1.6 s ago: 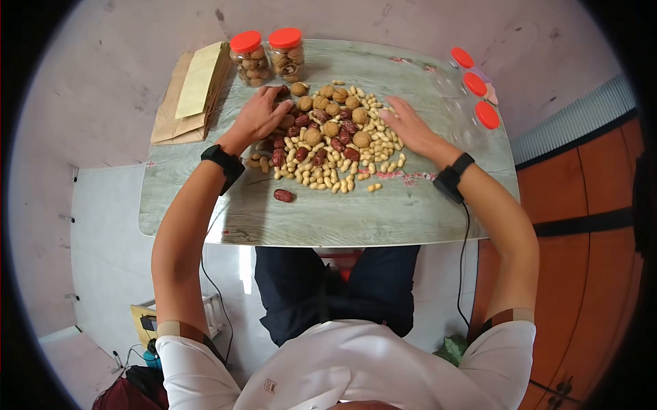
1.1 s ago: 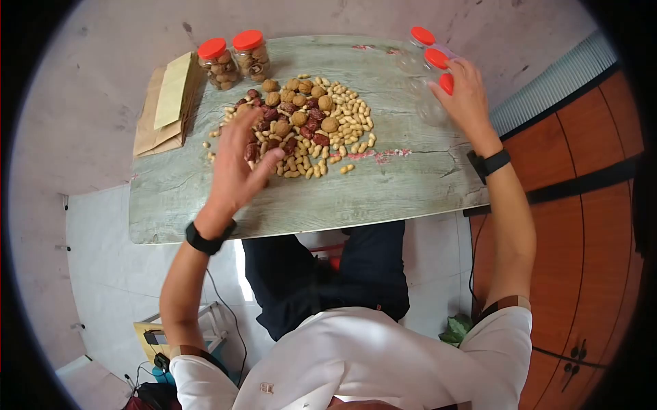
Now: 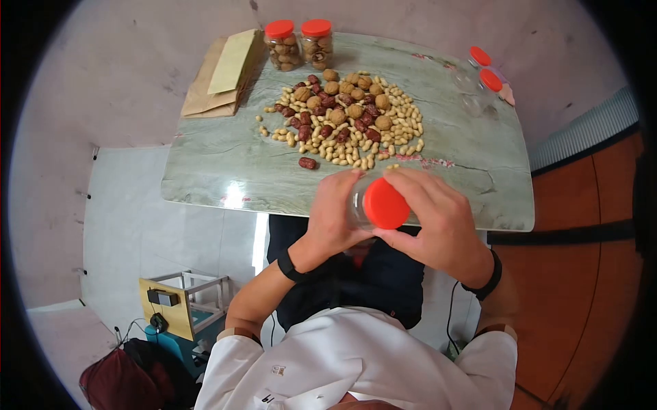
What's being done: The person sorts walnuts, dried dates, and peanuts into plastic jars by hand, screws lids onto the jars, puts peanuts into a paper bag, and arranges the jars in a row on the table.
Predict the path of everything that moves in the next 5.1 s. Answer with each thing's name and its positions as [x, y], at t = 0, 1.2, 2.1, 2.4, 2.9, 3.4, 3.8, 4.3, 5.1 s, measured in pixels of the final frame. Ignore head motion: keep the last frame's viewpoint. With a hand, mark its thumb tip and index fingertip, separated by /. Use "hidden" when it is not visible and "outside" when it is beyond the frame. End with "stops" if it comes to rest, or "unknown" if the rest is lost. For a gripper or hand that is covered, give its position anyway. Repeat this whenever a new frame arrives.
clear plastic jar: [368, 204] [354, 185] [361, 179] [358, 178] [364, 177] stops
red jar lid: [387, 203] [432, 164] [477, 167] [474, 162] stops
pair of walnuts: [346, 114] [346, 114] [346, 114] [346, 114] [339, 115] [351, 106] [365, 154] [351, 175] [350, 174]
left hand: [382, 230]/[360, 170] [372, 212]/[340, 155] [369, 206]/[338, 154] stops
right hand: [390, 226]/[392, 176] [459, 177]/[461, 147] [475, 168]/[475, 157] [383, 126]/[373, 106] [344, 116]/[330, 110] [358, 113]/[342, 100] [365, 170]/[347, 158] [385, 123]/[376, 98] [387, 132]/[380, 119]

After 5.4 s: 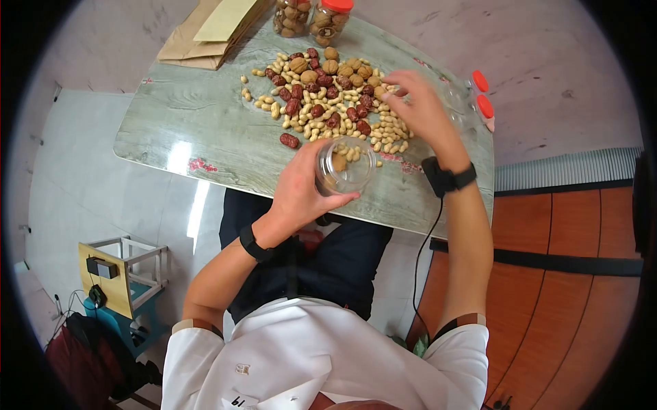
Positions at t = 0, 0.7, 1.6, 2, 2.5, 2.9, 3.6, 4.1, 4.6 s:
walnut: [382, 92] [374, 150] hidden hidden hidden hidden hidden hidden hidden
handful of walnuts: [366, 73] [366, 73] [360, 71] [360, 73] [381, 70] [344, 154] [347, 162] [343, 176] [345, 170]
left hand: [353, 196]/[329, 140] [353, 196]/[332, 141] [354, 196]/[332, 139] [354, 196]/[332, 139] [354, 197]/[330, 140] [355, 195]/[331, 139] [354, 197]/[329, 140] [353, 199]/[326, 140] [297, 157]/[266, 100]
right hand: [385, 99]/[380, 83] [377, 163]/[371, 135] [368, 81]/[346, 55] [367, 80]/[350, 64] [376, 72]/[368, 57] [345, 165]/[334, 140] [346, 199]/[347, 149] [356, 197]/[364, 150] [392, 205]/[417, 145]

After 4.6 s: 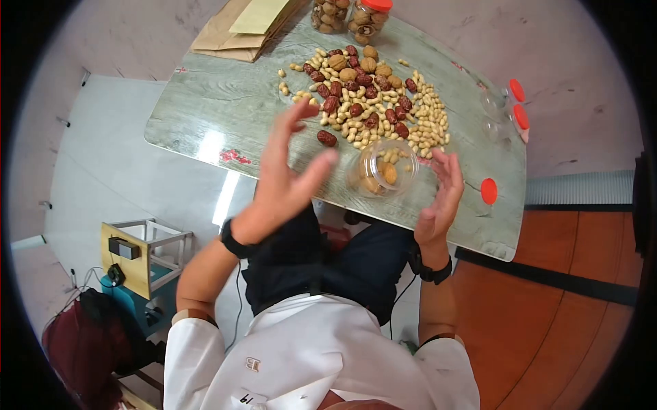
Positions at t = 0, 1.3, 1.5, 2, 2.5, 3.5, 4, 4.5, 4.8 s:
clear plastic jar: [382, 169] [382, 169] [382, 169] [382, 169] [382, 169] [382, 169] [382, 169] [385, 182] [387, 183]
walnut: [338, 63] [404, 133] hidden hidden hidden hidden hidden hidden hidden
pair of walnuts: [369, 58] [369, 58] [369, 58] [369, 58] [367, 60] [405, 138] [407, 140] [401, 174] [390, 171]
left hand: [335, 156]/[306, 96] [381, 142]/[402, 119] [392, 146]/[417, 125] [375, 61]/[389, 46] [366, 65]/[373, 59] [388, 178]/[410, 157] [389, 181]/[419, 162] [377, 190]/[410, 191] [382, 208]/[403, 183]
right hand: [427, 213]/[455, 152] [415, 184]/[423, 174] [416, 181]/[423, 175] [418, 182]/[424, 178] [417, 183]/[423, 181] [419, 182]/[423, 177] [413, 187]/[426, 174] [372, 206]/[416, 154] [374, 206]/[417, 153]

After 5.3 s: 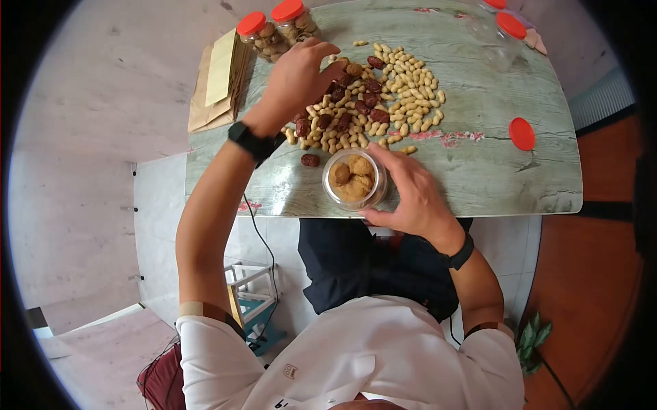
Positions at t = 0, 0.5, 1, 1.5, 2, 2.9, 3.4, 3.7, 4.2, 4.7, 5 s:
clear plastic jar: [355, 180] [355, 180] [359, 182] [353, 180] [353, 181] [355, 181] [354, 179] [354, 180] [358, 181] [326, 194] [297, 192]
walnut: [341, 65] [339, 53] [344, 168] hidden hidden hidden hidden hidden hidden hidden hidden
walnut: [308, 90] [308, 90] [308, 90] [308, 90] [308, 90] [308, 90] [302, 89] [301, 86] [344, 181] [336, 191] [308, 189]
left hand: [341, 65]/[336, 49] [346, 60]/[343, 51] [353, 215]/[351, 170] [332, 102]/[331, 83] [363, 72]/[363, 64] [254, 99]/[259, 89] [304, 88]/[309, 76] [308, 89]/[310, 74] [343, 192]/[356, 164] [358, 219]/[330, 174] [337, 215]/[303, 178]
right hand: [366, 207]/[374, 142] [365, 206]/[372, 144] [364, 208]/[370, 144] [364, 208]/[371, 145] [364, 208]/[372, 145] [362, 209]/[370, 146] [365, 210]/[373, 145] [365, 209]/[371, 145] [363, 208]/[371, 145] [348, 218]/[349, 158] [362, 200]/[357, 154]

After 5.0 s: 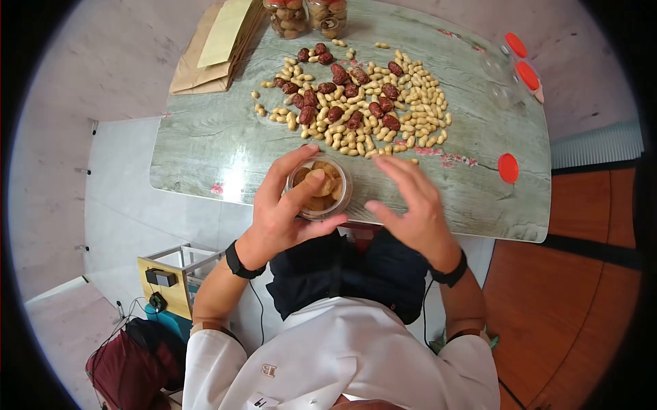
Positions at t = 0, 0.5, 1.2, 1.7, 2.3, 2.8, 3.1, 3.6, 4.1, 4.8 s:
clear plastic jar: [318, 188] [345, 190] [373, 199] [373, 195] [366, 195] stops
red jar lid: [508, 168] [508, 168] [506, 162] [451, 161] [365, 196] [373, 188] [380, 193] [363, 197] [353, 197] [356, 197]
walnut: [322, 184] [348, 187] [376, 196] [381, 191] hidden hidden hidden hidden hidden hidden
left hand: [343, 217]/[326, 173] [371, 219]/[307, 152] [391, 226]/[325, 163] [391, 226]/[332, 147] [392, 221]/[333, 147] stops
right hand: [369, 205]/[379, 159] [415, 140]/[417, 110] [500, 167]/[505, 144] [449, 188]/[449, 134] [387, 222]/[340, 175] [371, 222]/[381, 186] [389, 223]/[384, 192] [387, 223]/[340, 184] [366, 224]/[333, 158] [368, 225]/[340, 168]

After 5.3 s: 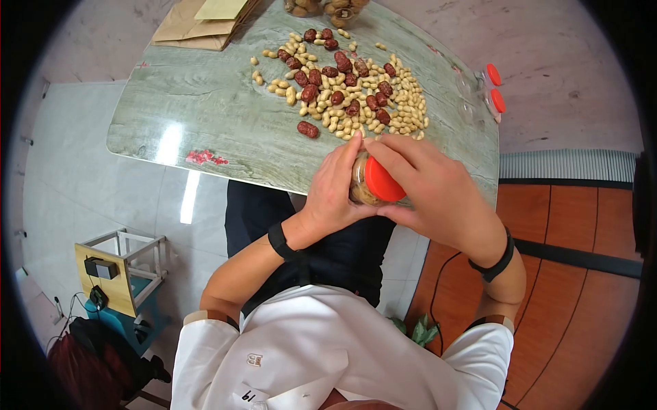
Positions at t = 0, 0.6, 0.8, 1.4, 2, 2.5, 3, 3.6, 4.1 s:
clear plastic jar: [365, 180] [406, 34] [387, 12] [379, 22] stops
red jar lid: [386, 177] [440, 21] outside [393, 4] stops
pile of peanuts and dates: [346, 86] [346, 86] [346, 86] [346, 86] [344, 93] [356, 93] [367, 96] stops
dried red date: [308, 129] [308, 129] [308, 129] [308, 129] [308, 129] [308, 129] [308, 129] [317, 109] hidden
left hand: [385, 204]/[359, 130] [380, 197]/[347, 127] [377, 191]/[361, 132] [373, 188]/[368, 135] [335, 59]/[333, 16] [333, 36]/[327, 24] [352, 64]/[344, 47] [319, 128]/[334, 47] [353, 185]/[376, 127]
right hand: [387, 208]/[373, 143] [428, 42]/[432, 5] [393, 7]/outside [382, 8]/outside [345, 44]/[342, 38] [404, 56]/[399, 49] [409, 80]/[403, 59] [382, 136]/[409, 87] [481, 91]/[493, 86]

